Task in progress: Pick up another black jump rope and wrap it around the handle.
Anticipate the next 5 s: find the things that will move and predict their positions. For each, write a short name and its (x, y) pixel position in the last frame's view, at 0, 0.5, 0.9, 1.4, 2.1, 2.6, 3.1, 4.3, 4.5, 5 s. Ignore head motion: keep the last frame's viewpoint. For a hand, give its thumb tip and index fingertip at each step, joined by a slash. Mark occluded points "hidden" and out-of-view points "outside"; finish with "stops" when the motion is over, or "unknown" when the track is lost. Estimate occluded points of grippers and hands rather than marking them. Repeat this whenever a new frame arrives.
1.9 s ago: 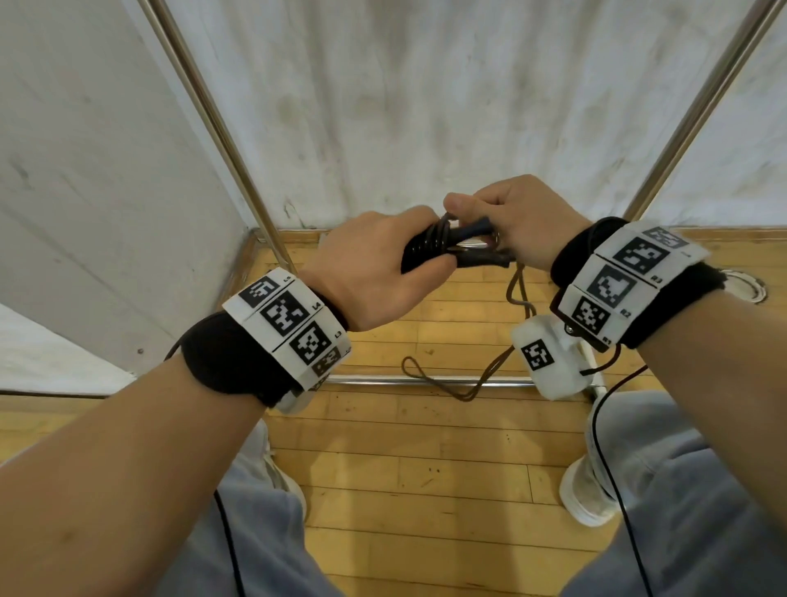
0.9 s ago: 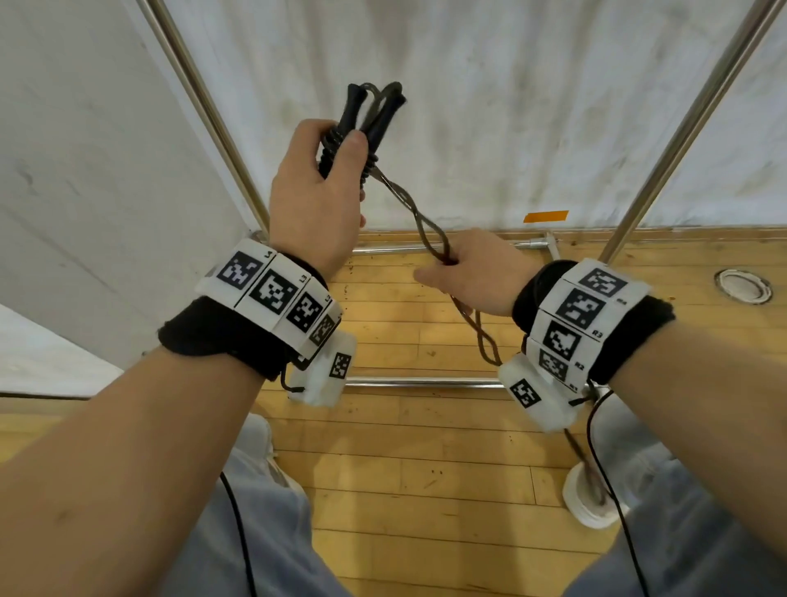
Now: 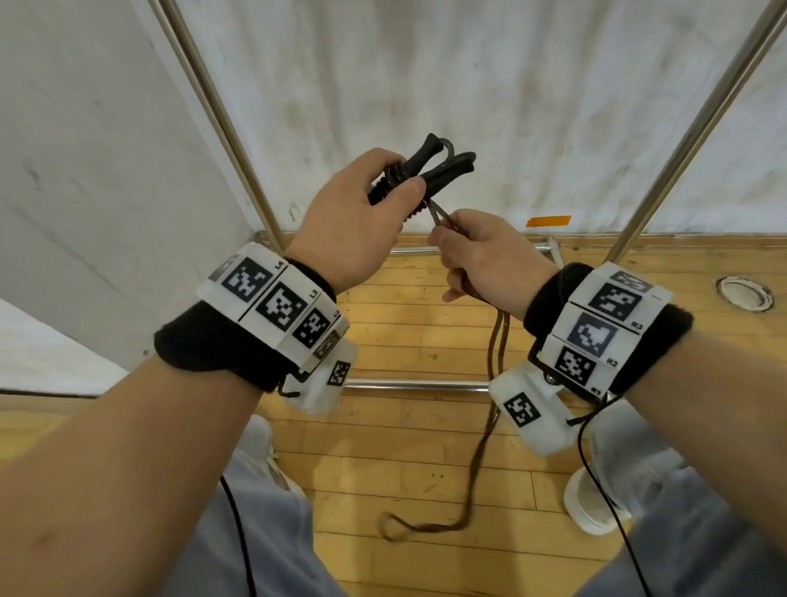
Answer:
black jump rope: (406, 185) (379, 177) (374, 190) (412, 252) (435, 244) (417, 186) (401, 190) (435, 245) (432, 226) (398, 187)
left hand: (417, 174)/(420, 170) (390, 172)/(376, 156) (379, 189)/(369, 165) (409, 262)/(400, 243) (459, 252)/(451, 242) (434, 187)/(416, 182) (416, 193)/(403, 168) (463, 255)/(452, 240) (465, 237)/(454, 225) (421, 189)/(400, 181)
right hand: (426, 230)/(423, 246) (423, 235)/(427, 268) (430, 224)/(453, 275) (445, 209)/(448, 236) (468, 167)/(473, 210) (443, 199)/(438, 242) (425, 219)/(459, 262) (441, 193)/(462, 213) (445, 180)/(450, 220) (434, 215)/(418, 239)

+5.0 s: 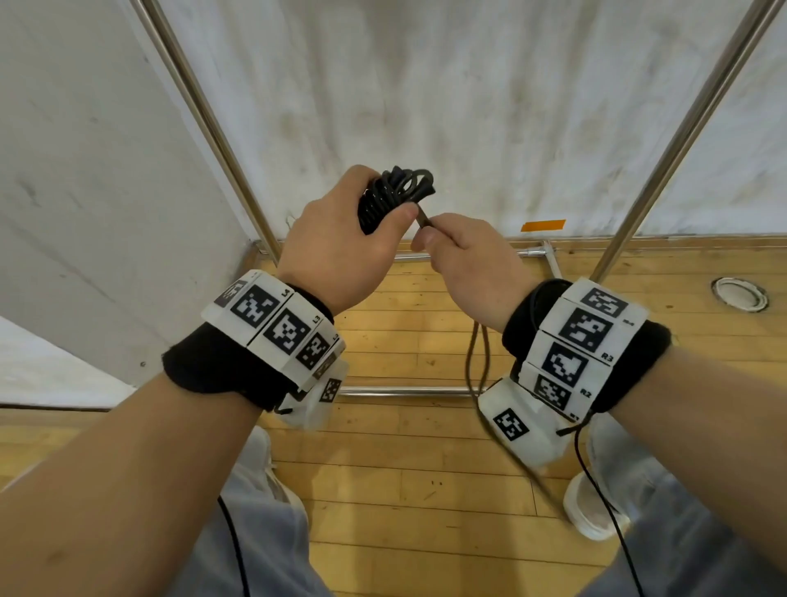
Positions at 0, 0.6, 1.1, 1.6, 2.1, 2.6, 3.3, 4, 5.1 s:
black jump rope: (387, 198) (380, 216) (396, 269) (415, 253) (397, 192) (385, 207) (406, 212) stops
left hand: (410, 200)/(389, 191) (393, 223)/(369, 204) (418, 285)/(399, 272) (448, 267)/(421, 263) (431, 196)/(415, 198) (412, 208)/(391, 211) (426, 225)/(408, 211) (408, 209)/(411, 194) (420, 232)/(401, 213)
right hand: (423, 224)/(409, 249) (410, 247)/(424, 280) (420, 236)/(430, 267) (423, 206)/(436, 231) (429, 219)/(411, 249) (421, 227)/(410, 259) (435, 233)/(432, 264) (440, 230)/(422, 256) (425, 205)/(453, 262)

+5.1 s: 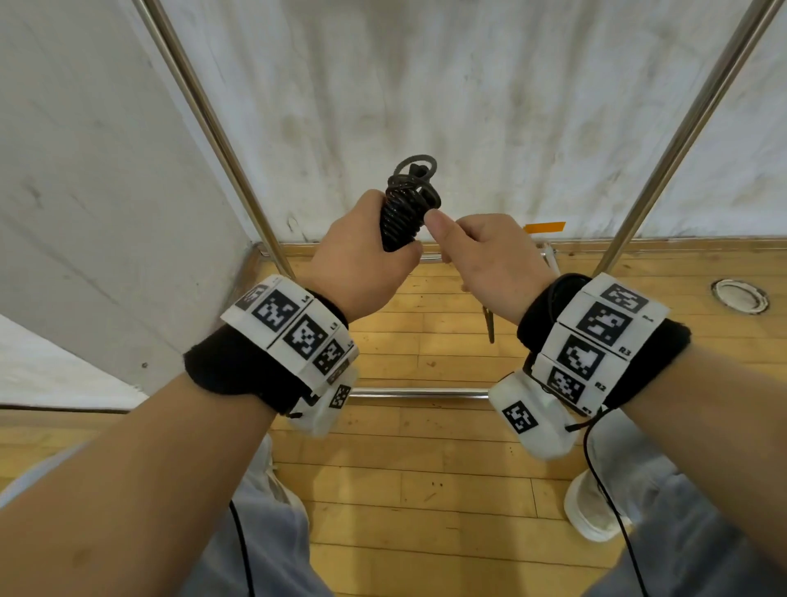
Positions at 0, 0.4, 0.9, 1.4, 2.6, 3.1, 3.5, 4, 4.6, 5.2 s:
black jump rope: (405, 212) (415, 220) (419, 224) (409, 216) (419, 227) (404, 224) (407, 220) (413, 217) (400, 213) (408, 221)
left hand: (420, 234)/(402, 215) (432, 235)/(426, 201) (448, 257)/(442, 232) (429, 243)/(405, 201) (440, 251)/(431, 209) (423, 253)/(410, 214) (416, 253)/(399, 216) (441, 226)/(416, 208) (438, 218)/(409, 208) (403, 179)/(422, 202)
right hand: (426, 207)/(453, 263) (442, 216)/(443, 249) (419, 222)/(433, 253) (409, 217)/(438, 268) (434, 198)/(452, 266) (423, 247)/(424, 258) (433, 235)/(432, 239) (451, 222)/(435, 201) (443, 217)/(432, 195) (423, 223)/(422, 201)

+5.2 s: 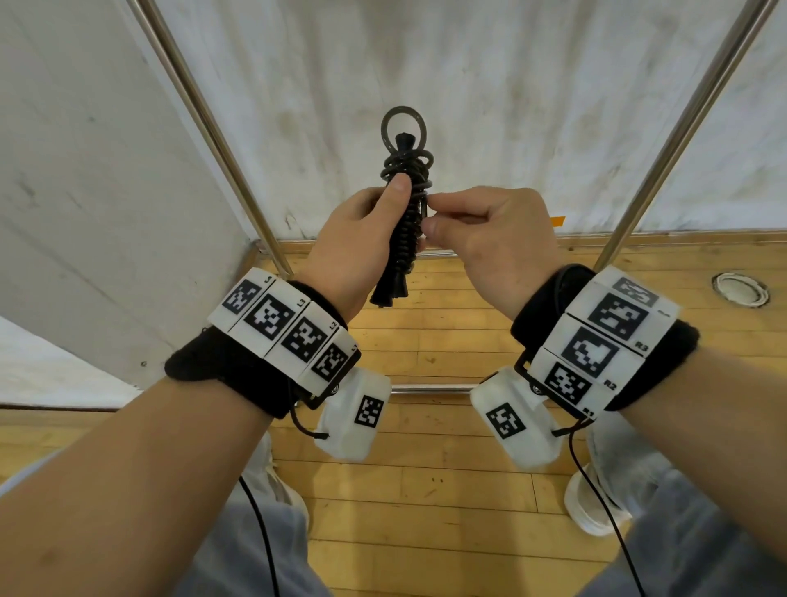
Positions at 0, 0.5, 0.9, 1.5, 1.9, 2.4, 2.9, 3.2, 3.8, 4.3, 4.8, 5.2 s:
black jump rope: (405, 215) (409, 206) (396, 199) (406, 202) (404, 207) (400, 205) (400, 216) (398, 216) (403, 227) (401, 224) (404, 219) (408, 221)
left hand: (399, 173)/(419, 196) (400, 172)/(403, 198) (381, 159)/(396, 190) (399, 180)/(402, 200) (431, 237)/(409, 205) (421, 222)/(408, 199) (415, 233)/(406, 204) (405, 233)/(409, 206) (420, 236)/(422, 222) (413, 234)/(417, 216) (405, 210)/(408, 202) (418, 190)/(412, 211)
right hand: (420, 218)/(419, 195) (425, 210)/(427, 197) (445, 218)/(436, 200) (421, 225)/(411, 219) (414, 231)/(419, 226) (436, 206)/(432, 183) (435, 223)/(430, 207) (435, 217)/(426, 206) (438, 233)/(441, 225) (437, 233)/(435, 230) (406, 241)/(426, 224) (421, 227)/(431, 226)

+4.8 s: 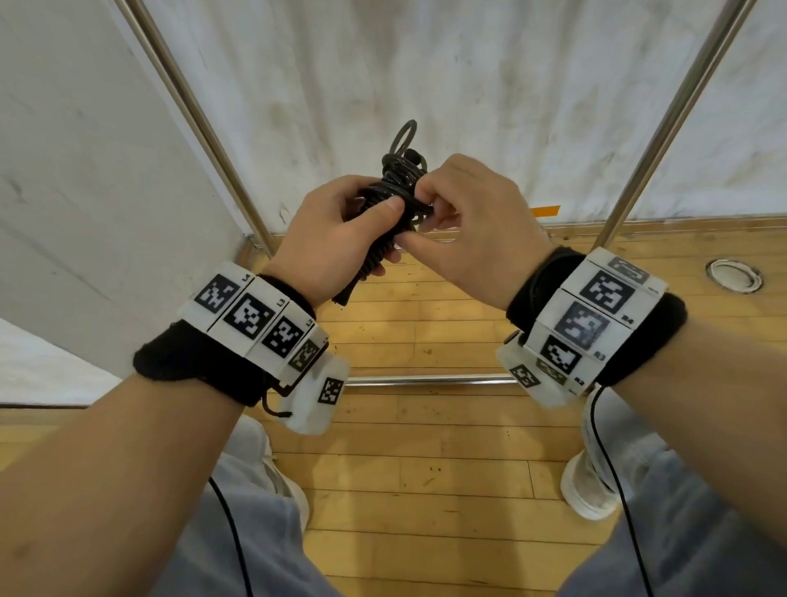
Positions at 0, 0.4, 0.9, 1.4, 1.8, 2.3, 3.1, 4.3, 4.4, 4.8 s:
black jump rope: (393, 207) (397, 209) (398, 205) (398, 223) (401, 192) (399, 186) (370, 187) (541, 60) (576, 48) (466, 46)
left hand: (394, 198)/(398, 191) (406, 178)/(402, 199) (394, 190)/(405, 203) (395, 202)/(403, 213) (414, 201)/(395, 170) (409, 190)/(390, 156) (405, 177)/(395, 177) outside outside (535, 29)/outside
right hand: (396, 229)/(415, 211) (410, 215)/(421, 213) (410, 215)/(417, 211) (411, 224)/(422, 231) (413, 195)/(413, 218) (453, 195)/(442, 203) (452, 184)/(444, 210) outside outside (530, 93)/(508, 128)

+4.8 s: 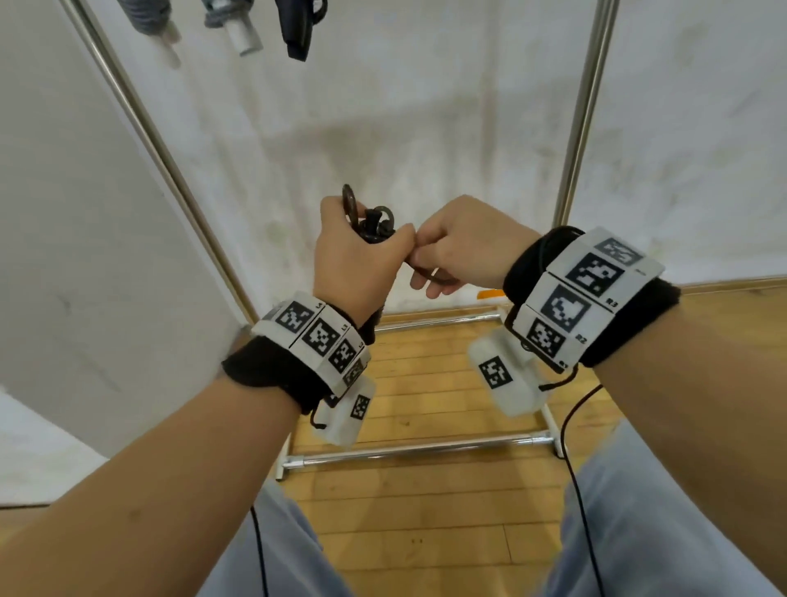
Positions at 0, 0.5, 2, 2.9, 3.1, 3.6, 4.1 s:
black jump rope: (374, 231) (334, 276) (470, 19) outside outside outside outside
left hand: (408, 222)/(368, 207) (353, 240)/(329, 243) (477, 11)/outside outside outside outside outside
right hand: (409, 252)/(402, 269) (365, 268)/(355, 282) (477, 4)/outside outside outside outside outside

